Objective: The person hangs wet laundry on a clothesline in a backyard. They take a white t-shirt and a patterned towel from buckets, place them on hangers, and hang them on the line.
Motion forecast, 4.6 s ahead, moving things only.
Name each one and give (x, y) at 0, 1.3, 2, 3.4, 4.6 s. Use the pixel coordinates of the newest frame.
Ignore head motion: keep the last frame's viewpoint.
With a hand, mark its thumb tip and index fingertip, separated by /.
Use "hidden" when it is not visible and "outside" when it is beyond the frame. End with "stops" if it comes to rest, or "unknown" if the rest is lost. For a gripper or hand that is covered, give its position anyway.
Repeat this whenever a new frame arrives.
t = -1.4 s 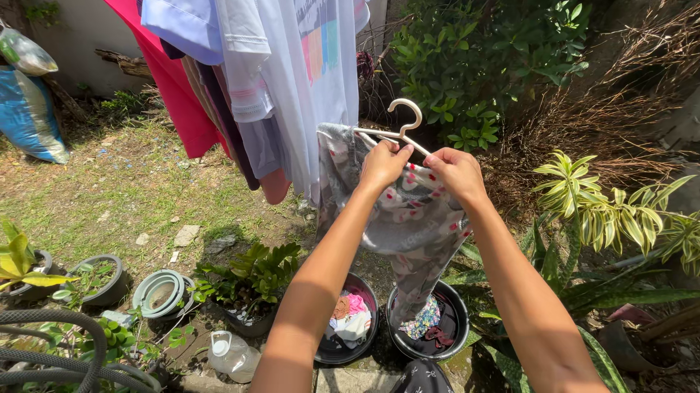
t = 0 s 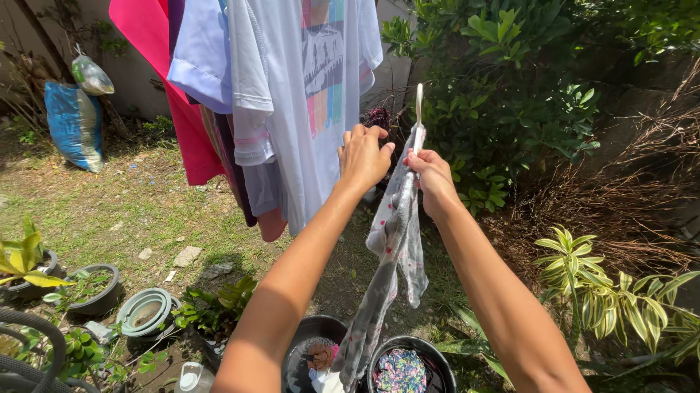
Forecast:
gray bunny-print fleece garment: (394, 242) (358, 117) (356, 99) (335, 101) (294, 103)
white plastic hanger: (418, 126) outside outside outside outside
bunch of shirts on hangers: (268, 98) (268, 98) (268, 98) (252, 50) (203, 54)
left hand: (391, 147)/(383, 135) outside outside outside outside
right hand: (412, 155)/(410, 155) outside outside outside outside

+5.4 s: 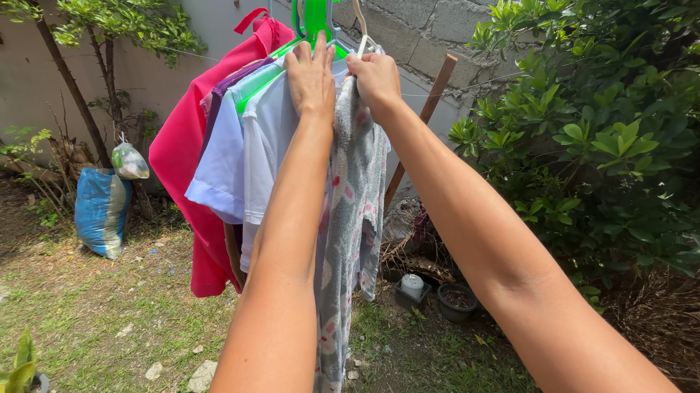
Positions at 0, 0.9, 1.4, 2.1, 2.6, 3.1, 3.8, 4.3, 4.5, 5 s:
gray bunny-print fleece garment: (352, 202) (336, 195) (321, 189) (285, 314) stops
white plastic hanger: (363, 38) (351, 44) (342, 40) hidden hidden hidden hidden hidden hidden hidden
bunch of shirts on hangers: (252, 153) (227, 162) (302, 283) stops
left hand: (320, 79)/(328, 45) (291, 107)/(299, 71) (288, 132)/(288, 101) (305, 261)/(306, 237) (384, 356)/(382, 338) outside outside outside outside outside
right hand: (351, 57)/(349, 73) (324, 60)/(349, 59) (318, 102)/(349, 78) (392, 216)/(422, 185) (433, 323)/(439, 299) outside/(489, 387) outside outside outside outside

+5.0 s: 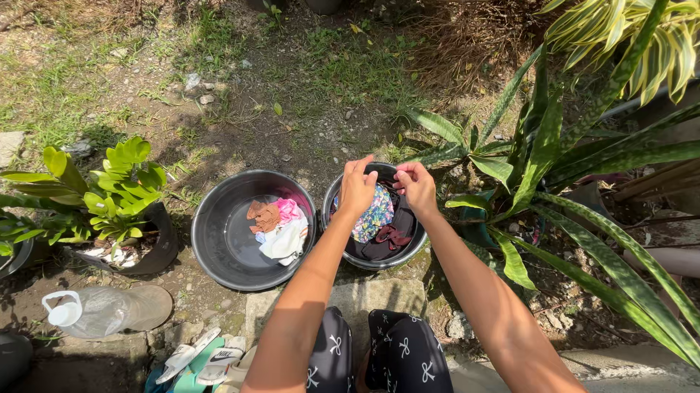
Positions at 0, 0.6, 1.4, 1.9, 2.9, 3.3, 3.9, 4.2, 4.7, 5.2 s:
dark blue floral pants: (372, 212) (372, 212) (361, 202) (361, 204) outside hidden hidden hidden hidden hidden
left hand: (373, 174)/(370, 157) (370, 204)/(367, 192) (358, 211)/(358, 201) (365, 212)/(353, 190) (403, 132)/(381, 94) (420, 42)/(400, 1) outside (398, 4)/(407, 8) (387, 61)/(381, 67) (417, 25)/(393, 47)
right hand: (401, 172)/(399, 169) (391, 201)/(390, 199) (370, 213)/(387, 198) (375, 203)/(378, 196) (405, 98)/(415, 90) (485, 67)/(484, 60) (514, 18)/(509, 11) outside outside outside

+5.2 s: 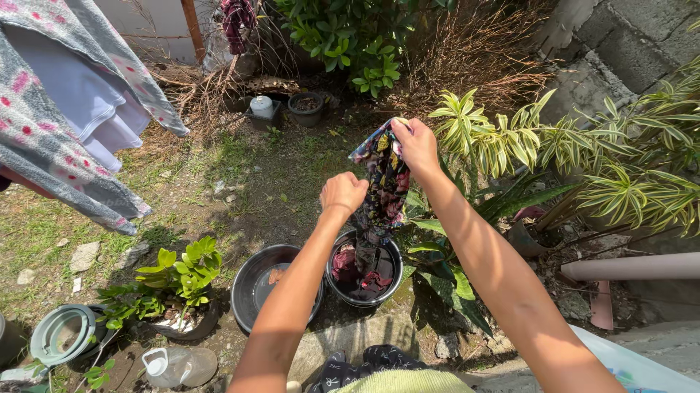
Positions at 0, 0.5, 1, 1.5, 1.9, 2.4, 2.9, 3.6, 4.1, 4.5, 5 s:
dark blue floral pants: (383, 186) (381, 184) (377, 196) (382, 194) (388, 194) (402, 198) (416, 204) (460, 174) (493, 156) (527, 125) (552, 113)
left hand: (362, 183)/(356, 187) (346, 193)/(337, 178) (343, 155)/(342, 151) (388, 148)/(389, 129) (394, 127)/(391, 120) (429, 109)/(426, 94) (460, 98)/(488, 86) outside outside outside unknown
right hand: (395, 121)/(395, 131) (431, 105)/(437, 100) (424, 133)/(437, 138) (389, 126)/(401, 127) (404, 124)/(426, 107) (447, 108)/(456, 99) (477, 101)/(489, 83) outside unknown

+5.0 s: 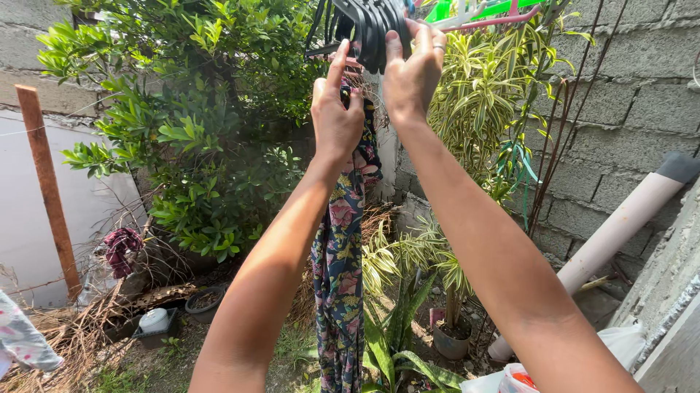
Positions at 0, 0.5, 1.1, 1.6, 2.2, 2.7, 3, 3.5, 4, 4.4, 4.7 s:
dark blue floral pants: (341, 246) (314, 254) (248, 277) (198, 311) (145, 326) (131, 340) (160, 332) (233, 283) (302, 265) (329, 247) (333, 240)
bunch of black hangers: (361, 27) (283, 33) (159, 57) (68, 87) outside outside outside (44, 93) stops
blue plastic hanger: hidden hidden (359, 36) (359, 36) (359, 36) (359, 36) (359, 36) (359, 36) (359, 36) (359, 36) (409, 9)
left hand: (357, 91)/(341, 38) (309, 96)/(275, 42) (239, 110)/(145, 79) (164, 144)/(55, 117) (101, 164)/outside (68, 190)/outside (124, 181)/(94, 169) (216, 157)/(214, 148) (297, 141)/(295, 134) (332, 120)/(328, 109) (340, 107)/(336, 95)
right hand: (395, 32)/(408, 23) (330, 45)/(340, 32) (226, 78)/(235, 61) (133, 108)/(139, 89) (57, 130)/(63, 109) (20, 158)/(36, 135) (70, 148)/(95, 128) (256, 115)/(261, 100) (387, 68)/(421, 60) (414, 24)/(459, 20) (417, 21)/(428, 13)

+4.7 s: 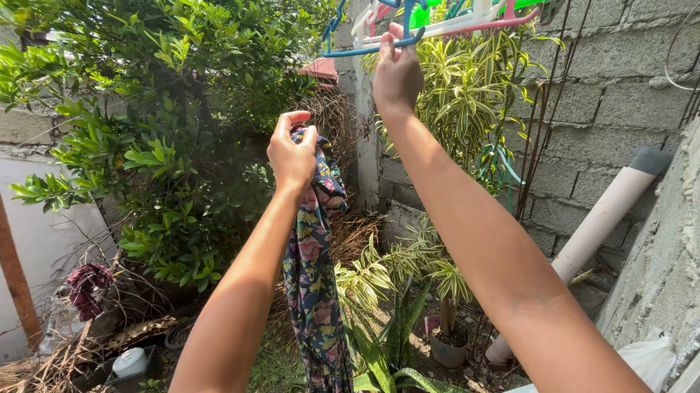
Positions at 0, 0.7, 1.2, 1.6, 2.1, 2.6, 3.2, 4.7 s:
dark blue floral pants: (315, 267) (307, 253) (297, 250) (288, 247) (279, 243) (266, 273) (243, 344) outside
blue plastic hanger: (372, 33) (337, 14) (311, 5) outside outside (240, 60) (219, 180) (248, 341)
left hand: (312, 128)/(307, 116) (304, 101)/(298, 87) (291, 97)/(284, 81) (284, 89)/(275, 65) (270, 88)/(265, 70) (243, 114)/(243, 109) (224, 192)/(236, 204) (257, 389)/(254, 378)
right hand: (385, 38)/(395, 29) (351, 21)/(344, 20) (327, 16)/(327, 17) (318, 4)/(315, 3) (293, 29)/(292, 28) (272, 101)/(271, 93) (251, 223)/(249, 215) (244, 370)/(241, 364)

